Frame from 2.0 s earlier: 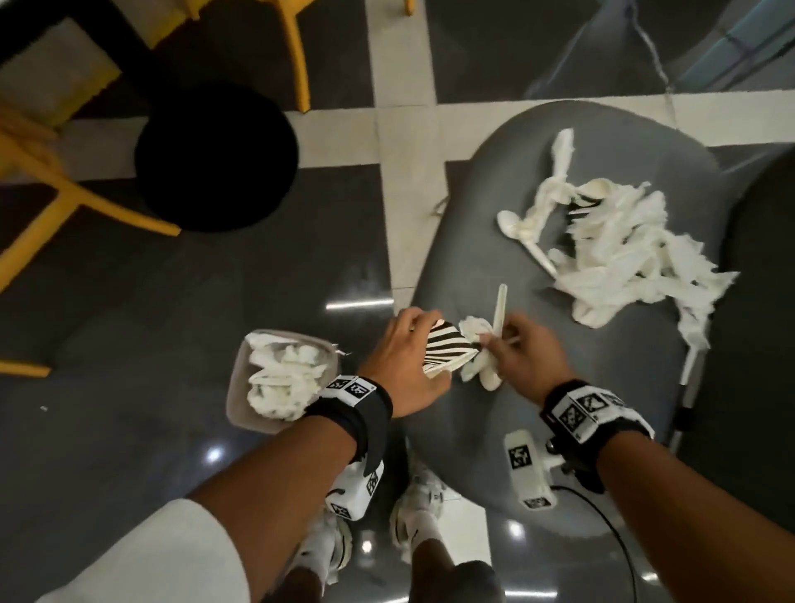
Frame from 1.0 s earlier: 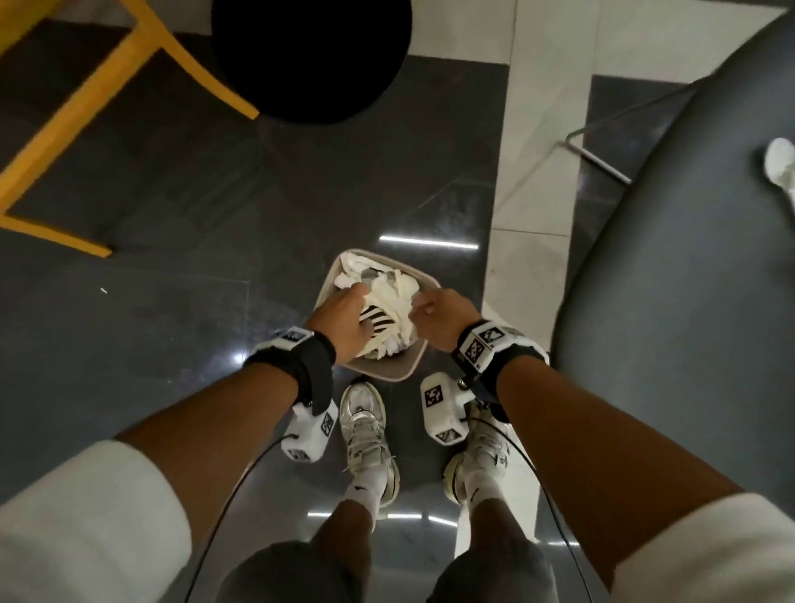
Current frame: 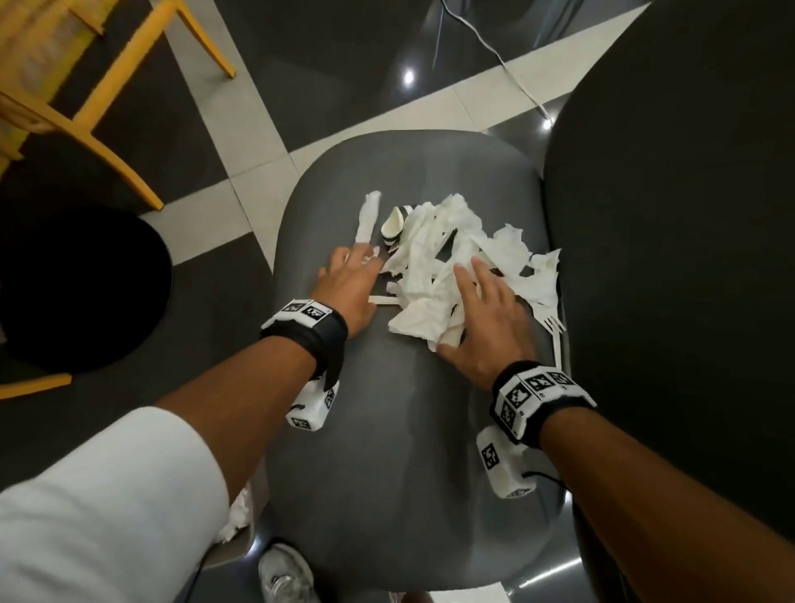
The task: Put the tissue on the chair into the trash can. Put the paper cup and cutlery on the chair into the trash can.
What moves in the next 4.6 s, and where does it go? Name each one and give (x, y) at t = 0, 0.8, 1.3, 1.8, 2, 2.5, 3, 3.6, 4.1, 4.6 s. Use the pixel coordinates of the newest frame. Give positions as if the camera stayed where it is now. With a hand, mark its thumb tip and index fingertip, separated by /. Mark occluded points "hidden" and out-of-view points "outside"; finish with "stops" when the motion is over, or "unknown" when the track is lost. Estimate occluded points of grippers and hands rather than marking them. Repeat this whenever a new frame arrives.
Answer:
bunch of white tissues: (431, 267) (370, 365) (345, 419) (227, 492) (180, 511) (179, 507) (213, 508) (209, 515) (204, 521) (204, 521)
striped paper cup with tissue scrap: (397, 228) (397, 228) (397, 228) (397, 228) (397, 228) (397, 228) (397, 228) (397, 228) (416, 246) (436, 245)
white plastic forks with tissue scrap: (550, 317) (550, 317) (550, 317) (550, 317) (550, 317) (550, 317) (550, 317) (550, 317) (518, 275) (524, 274)
left hand: (370, 305)/(383, 267) (351, 408)/(363, 407) (299, 446)/(315, 423) (224, 510)/(220, 481) (168, 536)/(162, 502) (179, 535)/(184, 505) (148, 530)/(149, 528) (178, 413)/(178, 389) (397, 275)/(386, 235) (430, 283)/(429, 231)
right hand: (441, 348)/(459, 271) (343, 442)/(344, 413) (356, 471)/(340, 399) (216, 517)/(221, 509) (177, 529)/(185, 512) (170, 568)/(171, 528) (210, 536)/(212, 499) (223, 466)/(213, 454) (504, 304)/(533, 258) (503, 309)/(523, 273)

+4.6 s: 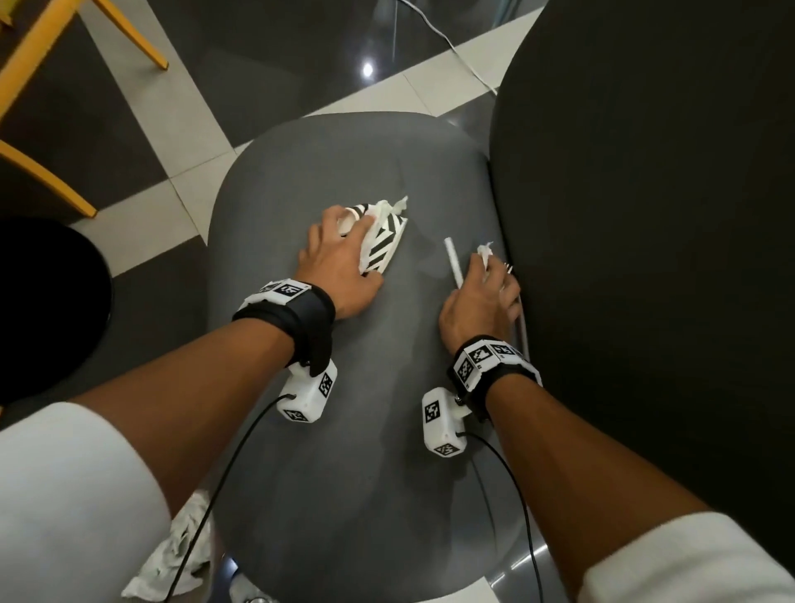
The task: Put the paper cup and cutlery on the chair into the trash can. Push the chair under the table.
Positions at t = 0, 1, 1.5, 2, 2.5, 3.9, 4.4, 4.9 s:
striped paper cup with tissue scrap: (376, 235) (4, 551) outside outside outside hidden hidden hidden
white plastic forks with tissue scrap: (478, 261) (155, 430) (148, 534) hidden hidden hidden hidden hidden
left hand: (375, 277)/(372, 221) (100, 498)/(114, 459) (118, 585)/(115, 554) outside/(85, 576) (65, 598)/(79, 585) unknown
right hand: (458, 299)/(475, 259) (138, 451)/(140, 426) (142, 556)/(142, 541) outside/(135, 585) (111, 592)/(118, 567) outside unknown

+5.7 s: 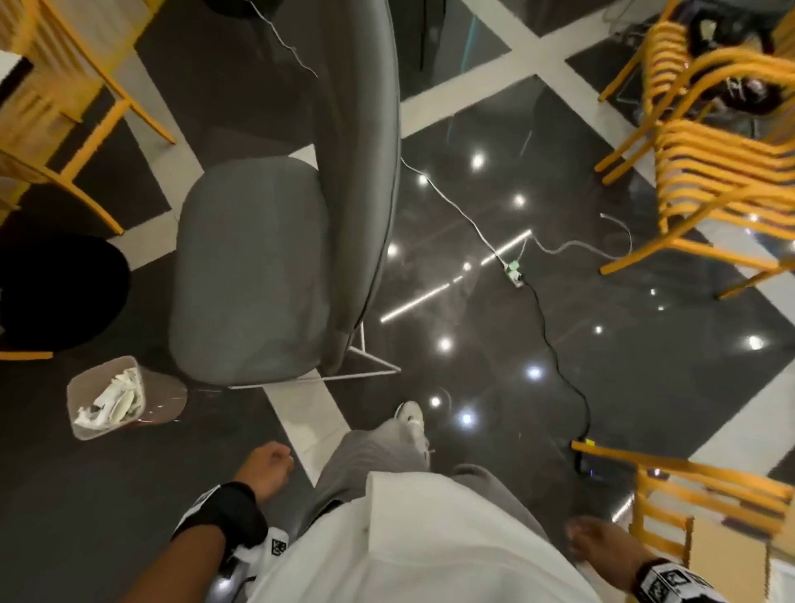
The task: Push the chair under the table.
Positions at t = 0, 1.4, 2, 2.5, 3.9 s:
gray padded chair: (304, 255) (290, 212) (299, 229) (301, 261) (189, 255)
left hand: (284, 466)/(291, 465) (364, 103)/(386, 154) (367, 155)/(392, 199) (359, 249)/(383, 282) outside/(24, 296)
right hand: (574, 541)/(571, 553) outside/(343, 2) (364, 10)/(394, 33) (406, 48)/(438, 51) (136, 45)/(177, 59)

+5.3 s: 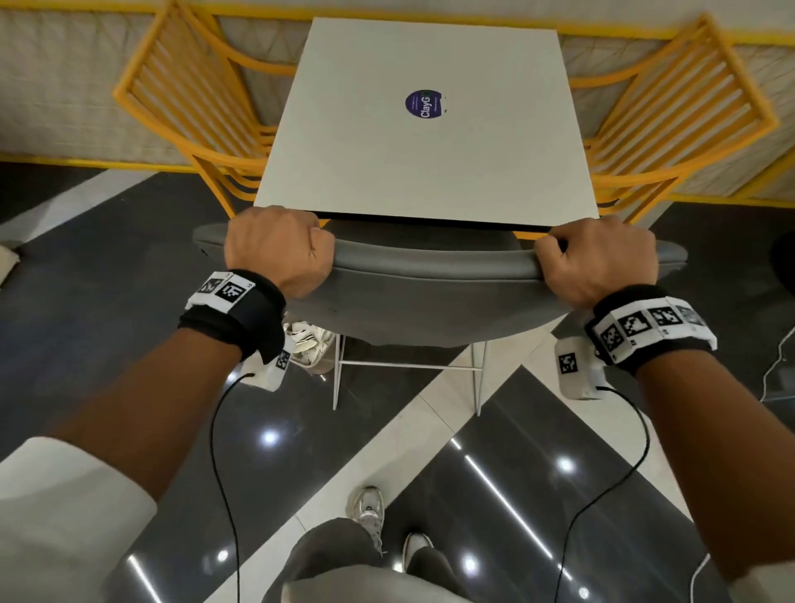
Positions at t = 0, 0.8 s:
gray padded chair: (432, 286) (422, 255)
left hand: (317, 227)/(301, 252) (309, 201)/(296, 222)
right hand: (550, 238)/(565, 264) (534, 205)/(551, 230)

